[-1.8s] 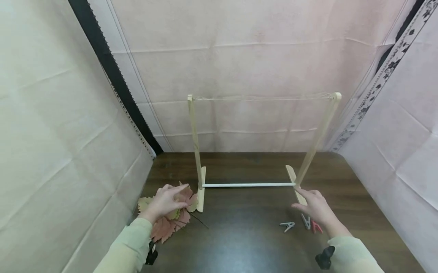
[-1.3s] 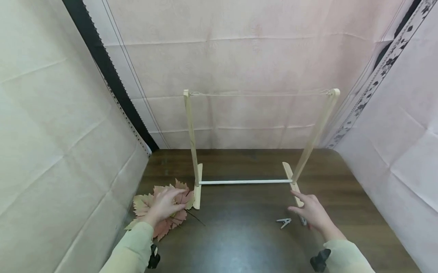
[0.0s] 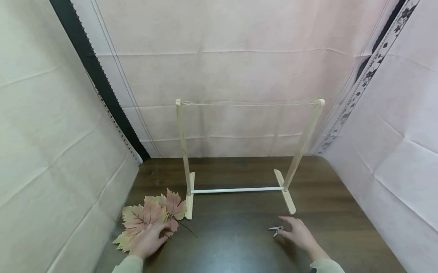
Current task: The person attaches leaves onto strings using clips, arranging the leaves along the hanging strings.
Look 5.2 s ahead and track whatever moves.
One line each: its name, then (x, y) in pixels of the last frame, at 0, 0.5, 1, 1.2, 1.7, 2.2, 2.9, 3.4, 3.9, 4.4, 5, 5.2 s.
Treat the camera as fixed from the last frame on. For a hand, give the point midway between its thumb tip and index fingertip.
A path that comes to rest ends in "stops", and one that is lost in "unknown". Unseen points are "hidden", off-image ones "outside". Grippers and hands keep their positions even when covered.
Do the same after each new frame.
orange maple leaf: (142, 217) (142, 217) (138, 218) (137, 218) (135, 216) (134, 211) (133, 207) (131, 210) (135, 210) (148, 215) (158, 208) (159, 207)
gray clothespin: (276, 231) (276, 231) (274, 232) (274, 232) (274, 232) (274, 232) (273, 232) (272, 229) (272, 226) (270, 221) (267, 206) (267, 201)
left hand: (168, 233) (172, 234) (170, 235) (170, 232) (168, 225) (163, 215) (157, 204) (155, 203) (152, 200) (155, 194) (158, 187) (158, 187)
right hand: (276, 224) (273, 231) (271, 237) (272, 237) (271, 234) (271, 233) (268, 233) (267, 229) (267, 227) (266, 221) (263, 207) (263, 201)

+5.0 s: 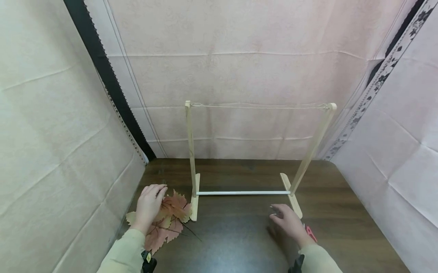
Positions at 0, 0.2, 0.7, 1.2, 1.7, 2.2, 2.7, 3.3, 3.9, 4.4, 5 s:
orange maple leaf: (168, 210) (169, 208) (172, 200) (177, 192) (185, 186) (194, 183) (199, 182) (211, 179) (215, 173) (217, 170) (218, 169)
gray clothespin: (274, 210) (274, 205) (277, 196) (278, 184) (281, 172) (275, 163) (273, 158) (265, 148) (257, 139) (256, 135) (253, 129)
left hand: (165, 188) (165, 187) (167, 180) (171, 172) (178, 167) (187, 162) (195, 159) (207, 154) (211, 147) (216, 141) (220, 139)
right hand: (269, 211) (269, 205) (273, 196) (274, 184) (277, 171) (272, 162) (269, 157) (262, 147) (254, 139) (252, 135) (249, 128)

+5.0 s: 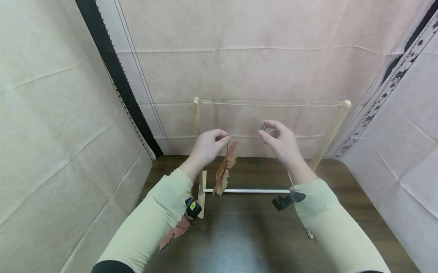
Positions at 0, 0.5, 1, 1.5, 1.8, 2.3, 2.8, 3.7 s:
orange maple leaf: (226, 168) (234, 171) (237, 168) (234, 159) (234, 155) (236, 150) stops
gray clothespin: (263, 127) (260, 116) (258, 106) (258, 105) (253, 106) (250, 100) (246, 95) (239, 98)
left hand: (229, 137) (235, 138) (237, 135) (234, 128) (233, 124) (235, 120) stops
right hand: (258, 126) (255, 116) (254, 105) (255, 100) (252, 99) (250, 92) (247, 88) (240, 90)

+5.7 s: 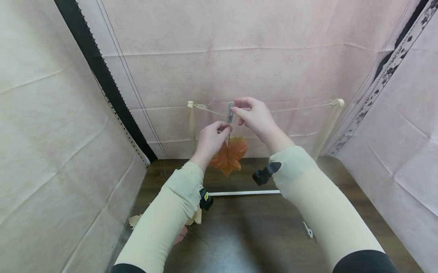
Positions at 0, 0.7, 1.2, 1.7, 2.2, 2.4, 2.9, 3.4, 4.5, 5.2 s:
left hand: (229, 127) (223, 130) (221, 136) (219, 146) (218, 154) (216, 156) (213, 164) (209, 173) (199, 182) (193, 191)
right hand: (232, 105) (236, 115) (238, 126) (240, 136) (244, 144) (246, 147) (247, 153) (247, 162) (257, 172) (268, 180)

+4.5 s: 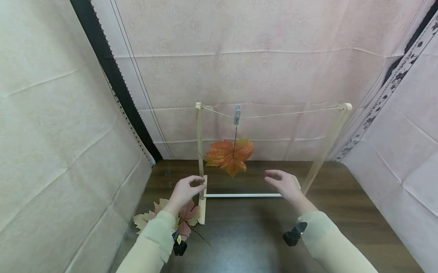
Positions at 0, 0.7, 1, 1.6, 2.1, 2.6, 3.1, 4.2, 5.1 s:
left hand: (204, 182) (198, 191) (196, 193) (190, 200) (187, 203) (185, 214) (182, 225) (184, 236) (179, 237)
right hand: (263, 174) (273, 183) (276, 185) (281, 189) (286, 194) (289, 196) (293, 200) (301, 209) (310, 221)

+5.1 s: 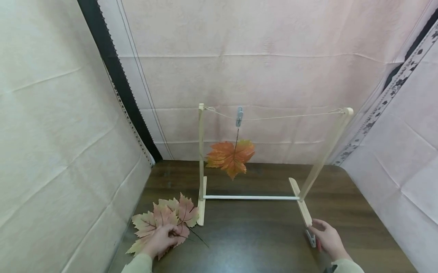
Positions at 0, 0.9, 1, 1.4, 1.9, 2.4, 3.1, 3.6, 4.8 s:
pinkish maple leaf: (153, 228) (153, 227) (153, 228) (151, 235) (155, 232) (155, 232) (158, 236) (162, 236) (167, 230)
light blue clothespin: (311, 239) (311, 239) (311, 239) (311, 239) (311, 238) (310, 236) (305, 234) (303, 231) (302, 214)
left hand: (178, 238) (185, 235) (185, 236) (185, 233) (186, 226) (184, 222) (183, 217) (183, 215) (182, 207)
right hand: (309, 224) (310, 232) (309, 232) (309, 233) (310, 233) (308, 233) (299, 232) (297, 231) (295, 211)

